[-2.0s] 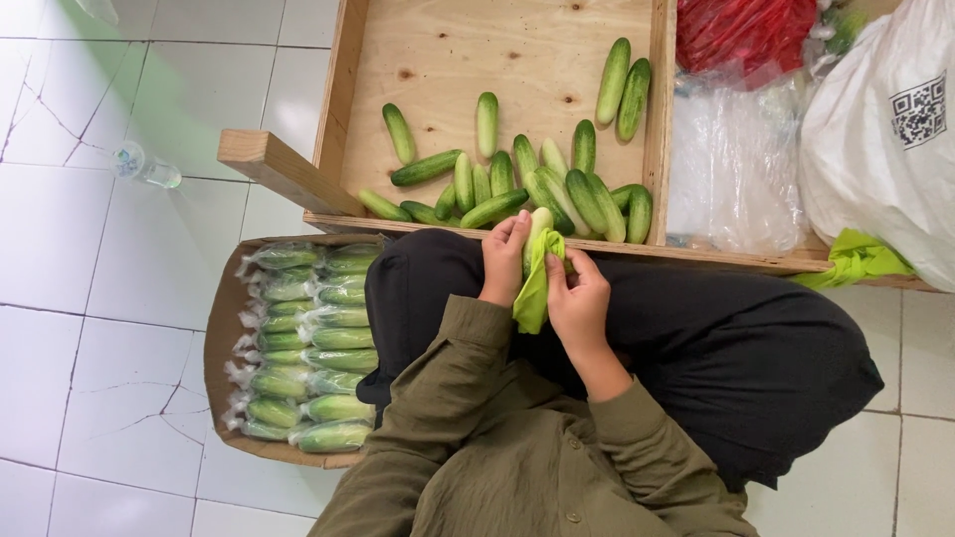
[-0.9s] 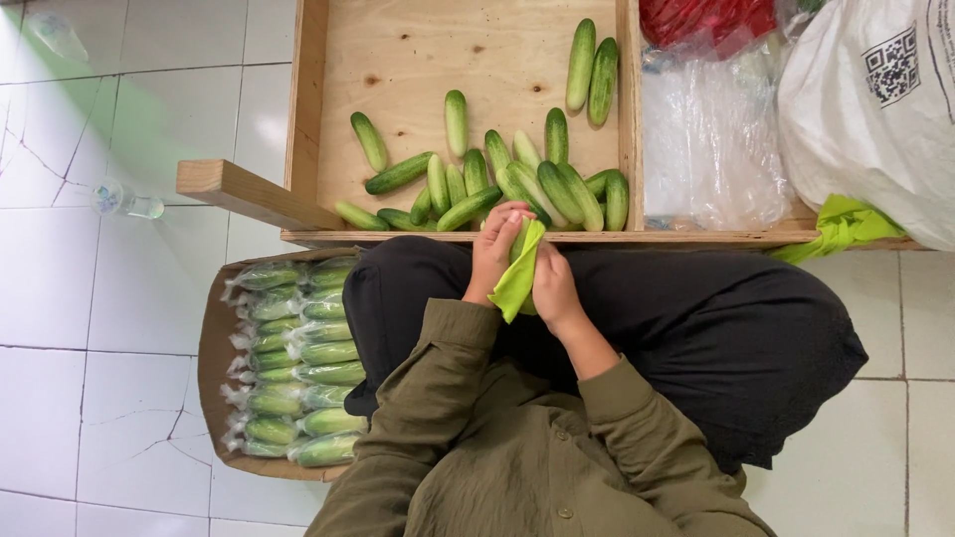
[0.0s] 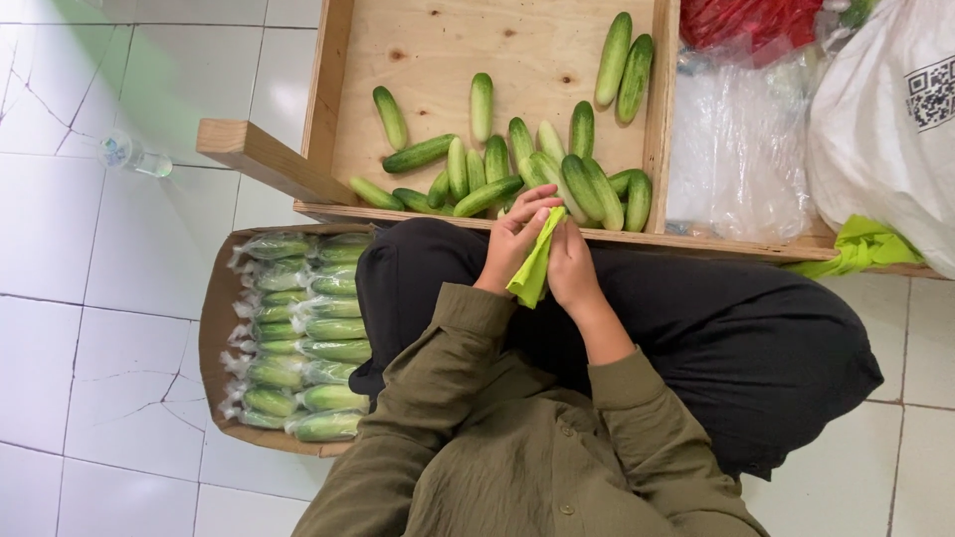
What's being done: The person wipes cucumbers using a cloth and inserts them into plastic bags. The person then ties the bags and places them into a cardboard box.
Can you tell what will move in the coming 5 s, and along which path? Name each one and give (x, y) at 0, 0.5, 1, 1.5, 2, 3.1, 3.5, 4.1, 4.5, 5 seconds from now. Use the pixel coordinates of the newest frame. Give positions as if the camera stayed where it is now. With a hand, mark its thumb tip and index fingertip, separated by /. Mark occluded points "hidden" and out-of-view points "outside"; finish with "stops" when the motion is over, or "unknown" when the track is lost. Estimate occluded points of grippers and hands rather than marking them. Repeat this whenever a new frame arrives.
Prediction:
lime green cloth: (536, 261) (554, 260) (530, 262) (525, 264) (556, 212) (570, 205) stops
pale-tipped green cucumber: (539, 234) (546, 237) (536, 229) (522, 222) (523, 226) (717, 259) (719, 251) (737, 243) (788, 255) (689, 253)
clear plastic bag: hidden hidden hidden hidden hidden hidden hidden (757, 168) (704, 251) (622, 232)
left hand: (548, 212)/(561, 198) (560, 221)/(565, 200) (535, 210)/(543, 194) (508, 201)/(520, 188) (498, 197)/(505, 185) (731, 187)/(730, 173) (736, 186)/(734, 178) (753, 176)/(743, 157) (681, 265)/(696, 249) (571, 254)/(565, 189)
right hand: (562, 221)/(542, 214) (568, 221)/(551, 210) (541, 227)/(536, 212) (542, 231)/(537, 230) (570, 224)/(586, 210) (716, 260)/(703, 256) (719, 250)/(706, 246) (736, 247)/(722, 236) (741, 241)/(764, 243) (634, 243)/(665, 240)

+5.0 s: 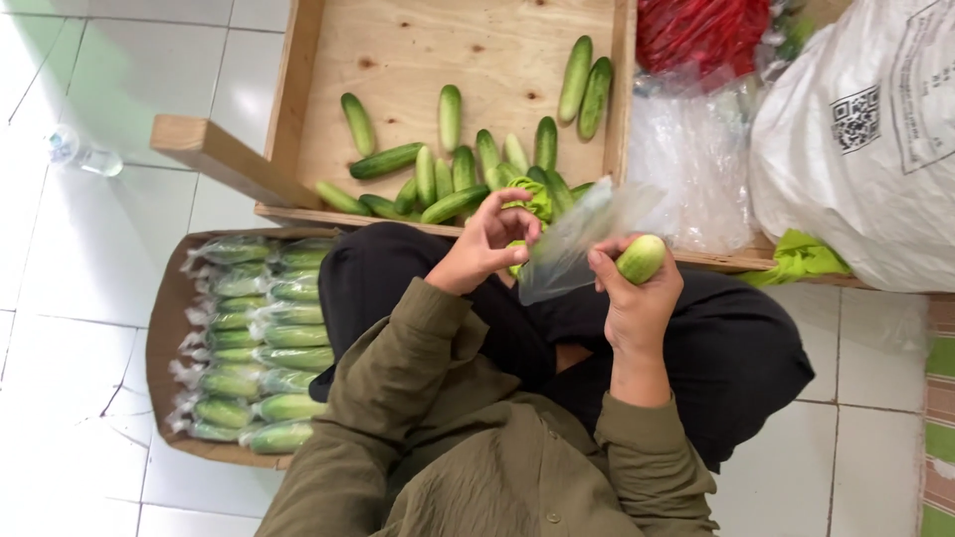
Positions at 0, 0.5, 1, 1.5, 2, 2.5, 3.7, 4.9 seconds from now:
pale-tipped green cucumber: (640, 260) (592, 270) (598, 257) (574, 282) (522, 265) (496, 273) (471, 234) (510, 263)
clear plastic bag: (579, 239) (537, 250) (517, 268) (509, 275) (517, 299) (511, 289) (466, 171) (550, 205)
left hand: (531, 259)/(526, 197) (509, 253)/(523, 219) (520, 251)/(516, 242) (527, 275)/(525, 250) (531, 292)/(539, 250) (508, 282)/(524, 250) (507, 241)/(493, 214) (543, 280)/(534, 257)
right hand: (590, 250)/(619, 247) (550, 261)/(572, 259) (585, 280)/(601, 248) (567, 295)/(586, 270) (510, 276)/(527, 246) (528, 255)/(530, 266) (550, 269)/(553, 262) (621, 216)/(611, 194)

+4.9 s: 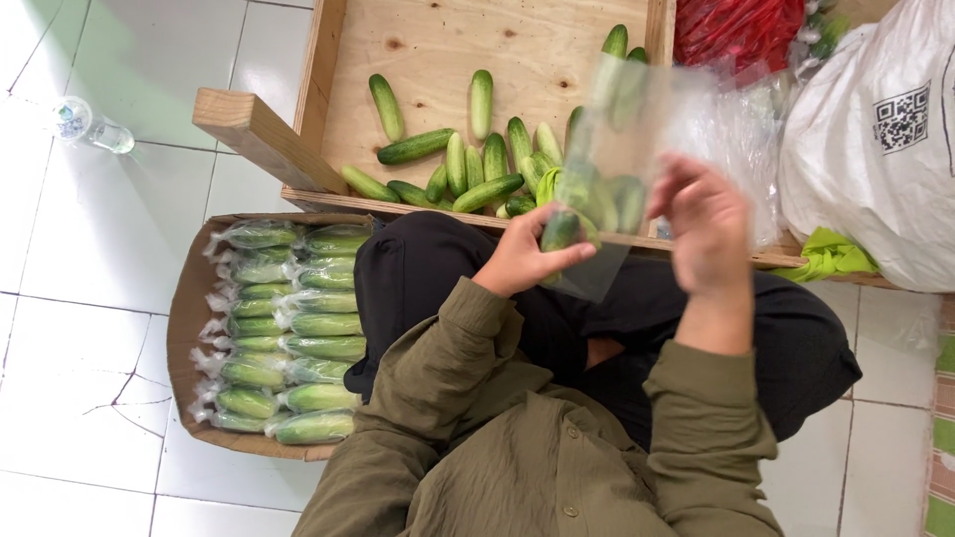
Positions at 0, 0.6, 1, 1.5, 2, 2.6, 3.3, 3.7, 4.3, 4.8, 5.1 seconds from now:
pale-tipped green cucumber: (560, 233) (526, 209) (538, 213) (556, 219) (545, 258) (536, 300) (539, 309) (540, 310) (580, 309) (623, 307) (692, 297)
clear plastic bag: (604, 176) (507, 128) (508, 133) (531, 147) (527, 179) (576, 242) (593, 264) (597, 270) (628, 252) (647, 281) (690, 289)
left hand: (594, 250)/(584, 228) (563, 202)/(552, 178) (490, 194)/(555, 182) (520, 203)/(551, 186) (571, 229)/(560, 185) (579, 242)/(564, 278) (596, 259)/(561, 290) (601, 257)/(566, 290) (619, 270)/(606, 260) (642, 300)/(645, 288) (679, 264)/(679, 248)
right hand: (682, 185)/(669, 165) (565, 232)/(575, 207) (540, 240)/(540, 218) (545, 243)/(572, 210) (559, 261)/(559, 242) (566, 259)/(568, 213) (681, 217)/(661, 217) (670, 215)/(664, 232) (681, 234)/(663, 233) (718, 249)/(730, 227) (606, 239)/(609, 230)

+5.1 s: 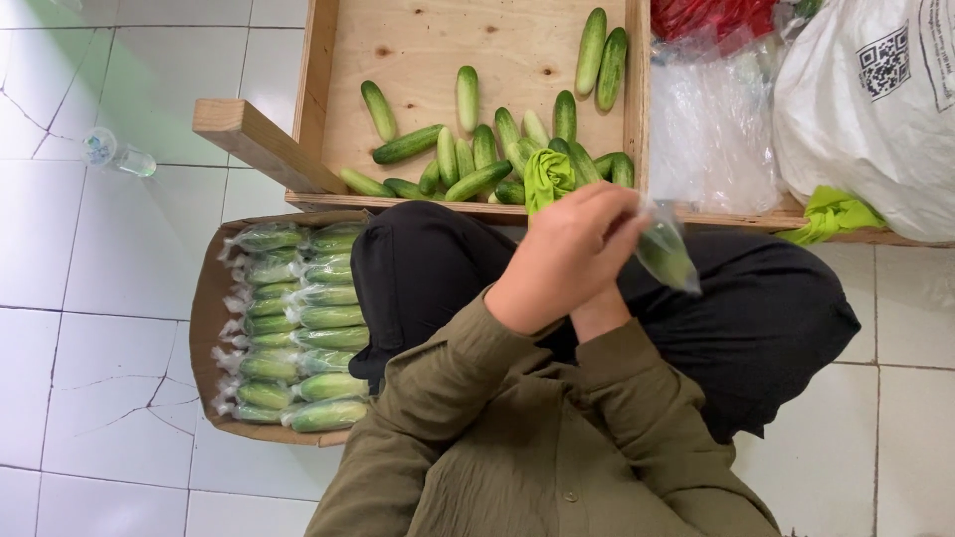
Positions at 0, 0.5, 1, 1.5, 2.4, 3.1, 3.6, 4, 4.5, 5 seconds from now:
pale-tipped green cucumber: (667, 260) (596, 248) (541, 240) (551, 238) (564, 256) (541, 268) (546, 279) (568, 256) (569, 260) (573, 262)
clear plastic bag: (664, 252) (536, 221) (545, 224) (551, 225) (566, 243) (546, 256) (551, 266) (573, 250) (577, 252) (583, 253)
left hand: (641, 224)/(641, 209) (532, 206)/(531, 200) (556, 215)/(552, 206) (562, 221)/(550, 216) (573, 234)/(569, 221) (557, 213)/(560, 207) (563, 232)/(571, 205) (589, 275)/(605, 252) stops
right hand: (585, 214)/(589, 206) (539, 232)/(536, 220) (554, 209)/(552, 211) (562, 216)/(564, 211) (571, 220)/(576, 223) (561, 210)/(555, 202) (575, 210)/(577, 213) (610, 195)/(606, 203) (609, 202)/(607, 212) (629, 199)/(628, 210)

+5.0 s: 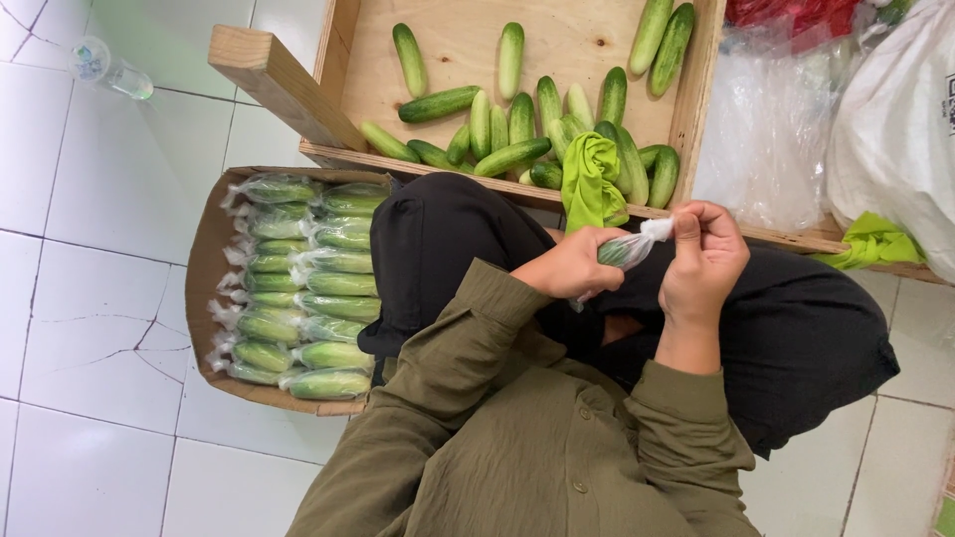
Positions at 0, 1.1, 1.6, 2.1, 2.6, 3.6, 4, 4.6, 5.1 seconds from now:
lime green cloth: (592, 180) (592, 180) (592, 180) (592, 180) (592, 180) (586, 164) (582, 247) stops
pale-tipped green cucumber: (607, 261) (516, 230) (314, 280) (328, 214) (335, 207) hidden hidden hidden hidden
clear plastic bag: (619, 254) (507, 215) (298, 277) (318, 214) (329, 206) hidden hidden hidden hidden
left hand: (616, 283)/(643, 257) (436, 230)/(483, 195) (280, 332)/(284, 322) (323, 288)/(316, 275) (338, 237)/(315, 197) (428, 169)/(421, 142) (583, 146)/(584, 133) (510, 113)/(507, 111) (508, 112)/(505, 109)
right hand: (684, 203)/(679, 215) (524, 251)/(528, 203) (338, 292)/(326, 259) (335, 218)/(331, 199) (355, 213)/(351, 198) (564, 219)/(577, 173) (611, 231)/(597, 228) (618, 230)/(603, 238) (615, 228)/(600, 235)

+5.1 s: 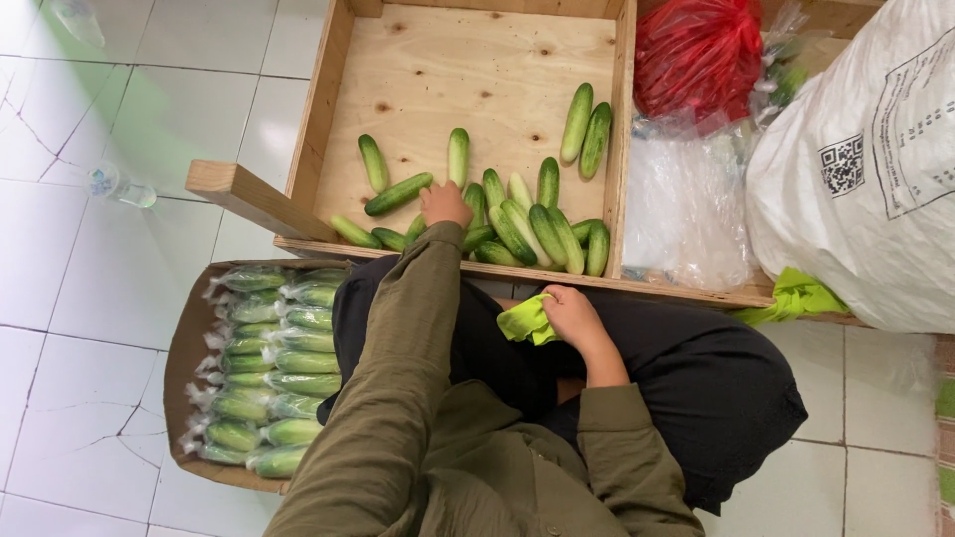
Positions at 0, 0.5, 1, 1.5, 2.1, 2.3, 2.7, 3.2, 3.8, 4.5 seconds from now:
lime green cloth: (527, 319) (524, 320) (522, 321) (531, 311) (501, 288) (506, 267) (516, 255) (530, 253) (534, 247) (511, 275)
green cucumber: (512, 234) (512, 234) (512, 234) (522, 211) (506, 241) (507, 253) (510, 271) (520, 287) (521, 284) (509, 249)
light green cucumber: hidden (462, 186) (458, 195) (454, 205) stops
left hand: (458, 203)/(454, 200) (474, 185)/(470, 169) (479, 200)/(474, 195) (521, 193)/(511, 183) (496, 221)/(513, 211) (508, 233)/(519, 233) (505, 235)/(517, 236) (525, 239)/(532, 242) (525, 239)/(533, 244) (498, 228)/(507, 220)
right hand: (546, 303)/(536, 309) (543, 302)/(534, 309) (542, 306)/(535, 313) (556, 295)/(542, 294) (507, 292)/(521, 254) (499, 276)/(523, 236) (517, 252)/(531, 235) (526, 242)/(542, 232) (530, 239)/(545, 241) (506, 264)/(518, 270)

